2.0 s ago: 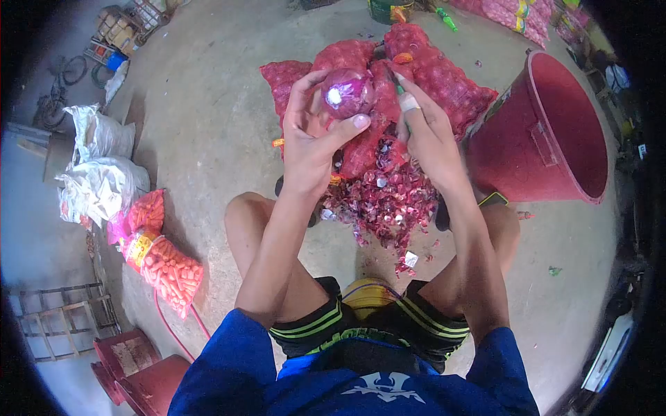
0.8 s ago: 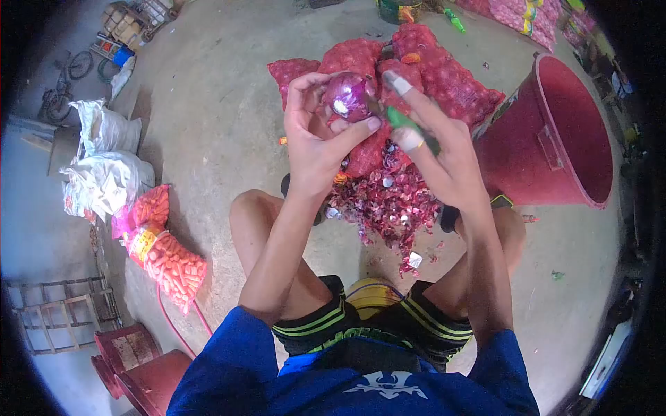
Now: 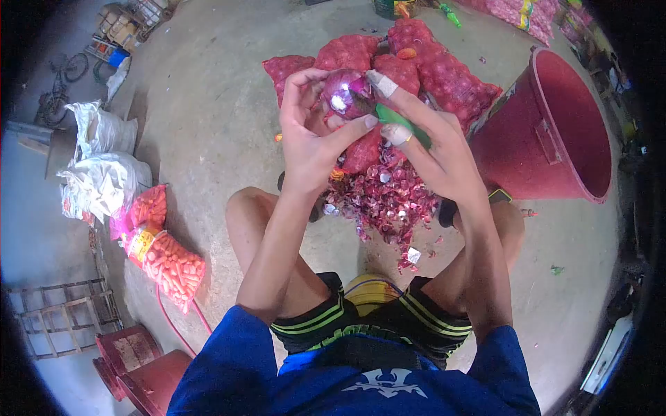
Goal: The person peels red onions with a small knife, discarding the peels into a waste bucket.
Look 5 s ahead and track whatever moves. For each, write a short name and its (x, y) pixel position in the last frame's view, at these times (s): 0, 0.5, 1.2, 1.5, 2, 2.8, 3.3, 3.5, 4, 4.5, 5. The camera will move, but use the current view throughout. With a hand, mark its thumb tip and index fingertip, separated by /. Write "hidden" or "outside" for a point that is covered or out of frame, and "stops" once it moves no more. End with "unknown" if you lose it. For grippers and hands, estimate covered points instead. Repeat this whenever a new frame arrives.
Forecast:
red onion: (349, 94) (356, 96) (354, 98) (352, 95) (333, 84) (361, 103) (381, 115) (383, 115) (370, 117) (369, 112) (350, 103)
small green-handled knife: (387, 114) (393, 98) (384, 102) (390, 90) (405, 90) (424, 103) (413, 120) (420, 102) (404, 129) (418, 94) (418, 101)
left hand: (372, 123)/(327, 74) (371, 121)/(344, 70) (372, 117)/(340, 75) (365, 111)/(339, 75) (342, 99)/(319, 69) (363, 122)/(353, 77) (363, 113)/(372, 94) (364, 115)/(375, 94) (352, 112)/(361, 95) (351, 126)/(365, 87) (346, 105)/(348, 76)
right hand: (393, 131)/(379, 84) (401, 113)/(385, 80) (391, 119)/(380, 74) (395, 103)/(385, 71) (411, 101)/(412, 60) (429, 113)/(429, 80) (417, 133)/(402, 92) (426, 116)/(413, 83) (411, 144)/(396, 99) (423, 111)/(415, 81) (421, 117)/(418, 86)

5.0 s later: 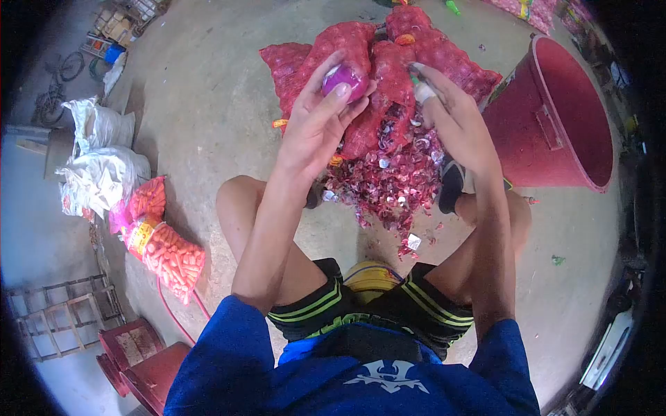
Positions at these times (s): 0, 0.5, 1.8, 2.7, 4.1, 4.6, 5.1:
red onion: (344, 82) (341, 84) (341, 80) (350, 87) (347, 88) (343, 96) (335, 89)
small green-handled knife: (415, 80) (383, 103) (399, 66) (412, 72) (399, 74) (389, 84) (377, 96)
left hand: (341, 83)/(343, 56) (332, 86)/(337, 64) (315, 81)/(338, 66) (329, 88)/(342, 62) (360, 109)/(334, 61) (356, 117)/(330, 64) (343, 106)/(318, 61)
right hand: (418, 96)/(415, 66) (391, 119)/(377, 70) (401, 93)/(394, 54) (409, 87)/(410, 54) (404, 95)/(391, 56) (400, 98)/(381, 63) (386, 111)/(367, 65)

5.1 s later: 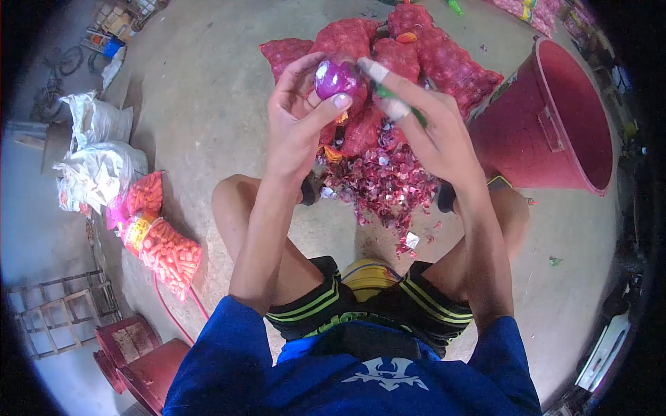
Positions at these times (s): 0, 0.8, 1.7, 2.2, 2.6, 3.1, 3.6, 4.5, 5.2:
red onion: (340, 84) (344, 85) (330, 84) (346, 86) (347, 83) (354, 84) (355, 81) (348, 75) (364, 85)
small green-handled knife: (383, 93) (396, 74) (384, 96) (389, 95) (391, 97) (408, 72) (391, 101) (420, 84) (409, 76)
left hand: (348, 101)/(323, 55) (359, 102)/(334, 48) (359, 104)/(329, 54) (370, 111)/(341, 58) (372, 109)/(339, 55) (368, 107)/(342, 55) (348, 93)/(343, 61) (332, 86)/(345, 56) (374, 110)/(359, 53)
right hand: (392, 108)/(374, 61) (403, 89)/(386, 55) (393, 112)/(380, 69) (400, 112)/(378, 68) (403, 112)/(385, 69) (412, 96)/(400, 62) (397, 118)/(382, 65) (436, 86)/(423, 55) (416, 96)/(406, 62)

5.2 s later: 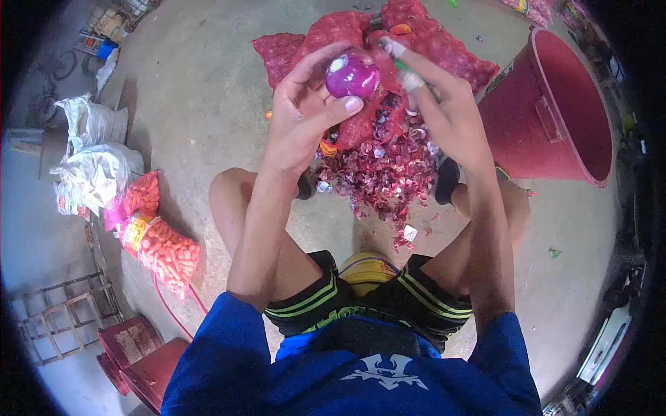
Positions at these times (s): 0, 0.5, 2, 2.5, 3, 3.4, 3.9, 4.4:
red onion: (352, 76) (349, 78) (345, 69) (341, 60) (351, 69) (347, 66) (353, 68) (349, 60)
small green-handled knife: (400, 66) (396, 82) (387, 82) (390, 79) (418, 55) (392, 82) (393, 80) (398, 70)
left hand: (362, 101)/(346, 44) (363, 104)/(333, 38) (359, 99)/(326, 42) (318, 69)/(330, 49) (324, 72)/(344, 52) (314, 70)/(334, 51) (325, 69)/(342, 51) (320, 61)/(330, 35)
right hand: (407, 86)/(396, 51) (404, 96)/(386, 54) (399, 89)/(381, 47) (397, 95)/(383, 49) (420, 70)/(413, 35) (398, 97)/(386, 47) (397, 91)/(385, 46) (409, 86)/(399, 50)

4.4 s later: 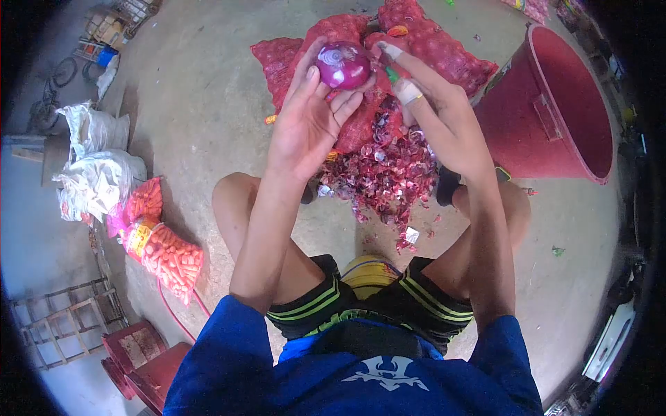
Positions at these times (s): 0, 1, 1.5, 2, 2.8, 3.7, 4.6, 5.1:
red onion: (342, 66) (334, 63) (338, 66) (346, 71) (340, 72) (343, 73) (350, 78) (341, 78)
small green-handled knife: (391, 74) (376, 85) (405, 60) (405, 64) (400, 62) (386, 101) (395, 99) (388, 103)
left hand: (313, 68)/(323, 41) (333, 83)/(313, 42) (334, 78)/(331, 46) (351, 95)/(334, 50) (347, 91)/(331, 60) (342, 101)/(336, 58) (339, 94)/(342, 60) (324, 91)/(337, 59)
right hand: (403, 90)/(391, 54) (390, 102)/(374, 47) (403, 79)/(390, 42) (408, 86)/(395, 44) (404, 81)/(406, 41) (391, 114)/(373, 60) (400, 107)/(379, 58) (393, 119)/(377, 58)

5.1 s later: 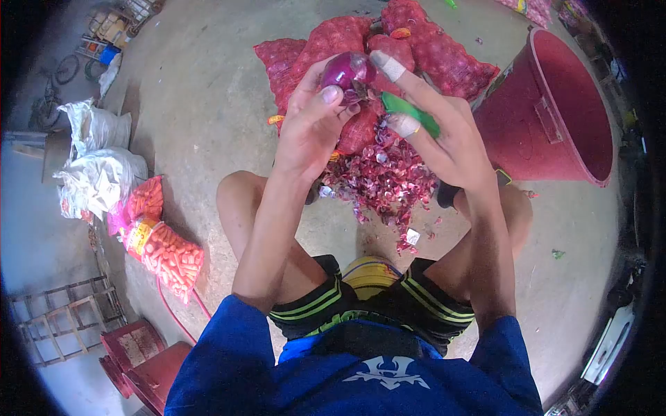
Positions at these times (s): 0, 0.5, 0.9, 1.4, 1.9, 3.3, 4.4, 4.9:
red onion: (348, 78) (347, 79) (356, 85) (352, 91) (352, 83) (352, 87) hidden hidden
small green-handled knife: (393, 103) (399, 98) (413, 76) (406, 76) (398, 107) (398, 92) (436, 114) (508, 144)
left hand: (331, 91)/(343, 59) (330, 85)/(345, 64) (351, 101)/(348, 58) (342, 110)/(346, 62) (345, 100)/(345, 60) (353, 116)/(339, 59) unknown
right hand: (398, 119)/(383, 59) (403, 109)/(392, 54) (417, 92)/(413, 52) (408, 94)/(405, 50) (404, 123)/(394, 53) (406, 109)/(404, 57) (440, 128)/(442, 112) (508, 152)/(510, 125)

